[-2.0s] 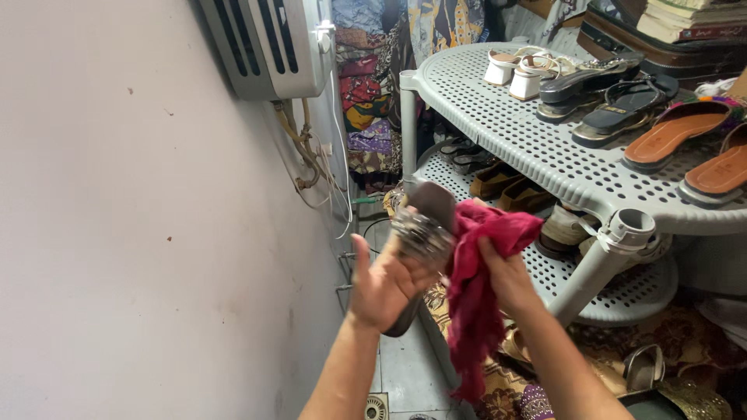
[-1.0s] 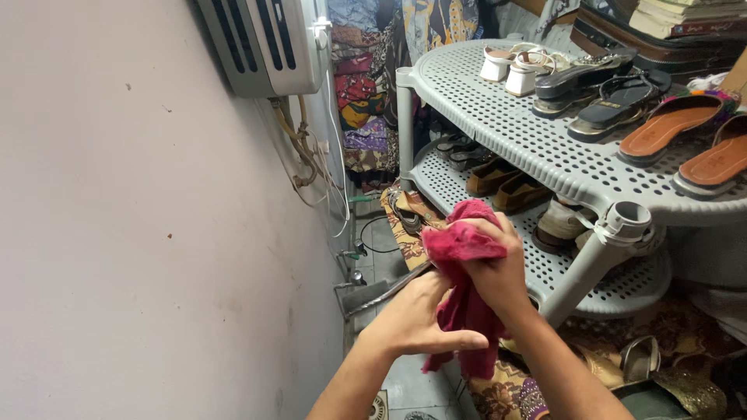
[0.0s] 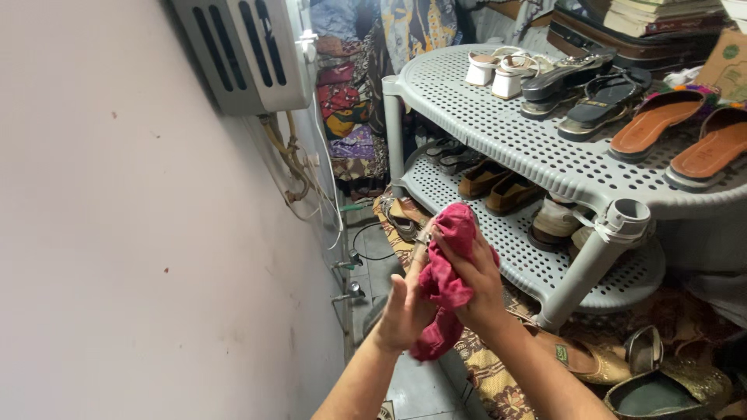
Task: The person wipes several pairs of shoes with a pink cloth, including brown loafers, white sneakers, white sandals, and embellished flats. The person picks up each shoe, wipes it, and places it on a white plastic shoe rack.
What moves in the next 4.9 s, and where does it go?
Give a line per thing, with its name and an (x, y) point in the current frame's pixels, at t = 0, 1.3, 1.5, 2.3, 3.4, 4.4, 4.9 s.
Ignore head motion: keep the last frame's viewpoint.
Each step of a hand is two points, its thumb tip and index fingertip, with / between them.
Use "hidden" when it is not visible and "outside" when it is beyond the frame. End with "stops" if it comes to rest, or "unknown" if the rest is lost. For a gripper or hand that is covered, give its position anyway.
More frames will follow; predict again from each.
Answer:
pink cloth: (447, 268) (567, 187) (574, 188) (574, 188) (567, 187) (571, 187) (681, 237)
dark sandal with jeweled strap: (403, 280) (613, 94) (627, 100) (619, 128) (622, 101) stops
left hand: (377, 268)/(430, 217) (638, 48)/(640, 50) (658, 45)/(653, 48) (655, 88)/(658, 90) (573, 85)/(568, 75) (565, 101)/(571, 70) (609, 277)/(659, 206)
right hand: (433, 280)/(439, 239) (573, 203)/(573, 170) (563, 208)/(580, 167) (558, 206)/(586, 164) (560, 201)/(580, 162) (562, 182)/(594, 153) (672, 220)/(729, 206)

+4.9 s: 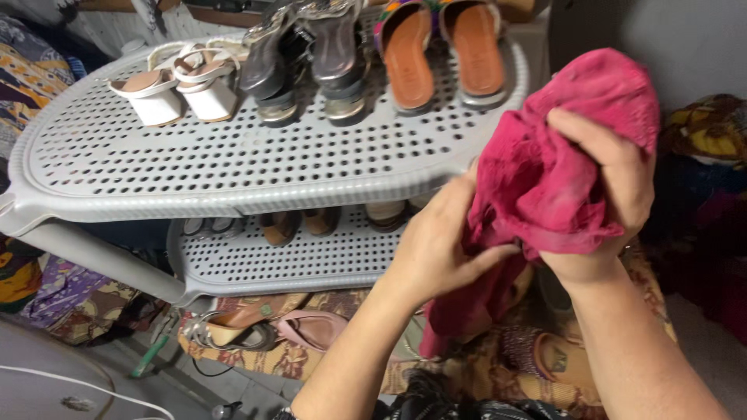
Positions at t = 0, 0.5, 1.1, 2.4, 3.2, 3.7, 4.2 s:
pink cloth: (549, 181) (715, 178) outside (607, 288) (563, 378) (557, 356) (538, 396)
gold embellished flat with teal sole: hidden (716, 280) (558, 241) (589, 245) (462, 322) (507, 340) (448, 337)
left hand: (519, 259)/(499, 158) (612, 182)/(618, 155) (559, 267)/(518, 245) (580, 306)/(531, 272) (431, 332)/(438, 299) (481, 352)/(446, 321) (428, 360)/(404, 328)
right hand: (520, 165)/(571, 127) (673, 221)/outside outside (564, 311)/(550, 250) (540, 368)/(497, 329) (490, 333)/(461, 313) (517, 382)/(459, 337)

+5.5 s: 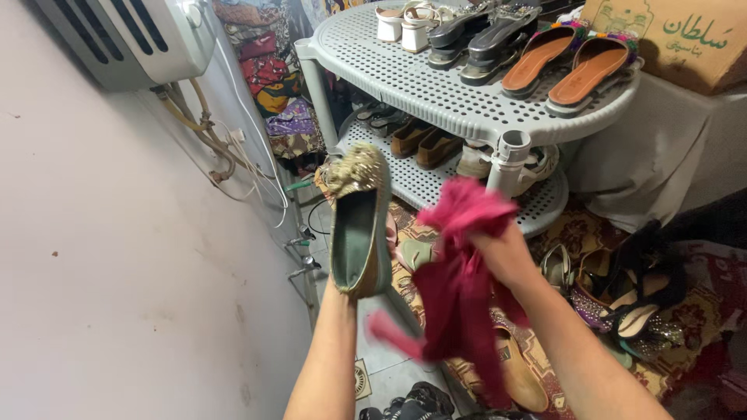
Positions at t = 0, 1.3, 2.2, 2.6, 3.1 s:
pink cloth: (458, 262) (438, 277) (462, 282) (467, 275) (467, 275)
gold embellished flat with teal sole: (360, 222) (402, 267) (359, 242) (366, 230) (374, 176)
left hand: (360, 221)/(383, 216) (393, 245)/(399, 256) (344, 236)/(357, 238) (356, 218)/(365, 226) (355, 177)/(350, 175)
right hand: (458, 233)/(453, 221) (450, 267)/(421, 239) (475, 305)/(473, 272) (378, 257)/(378, 229) (374, 217)/(375, 196)

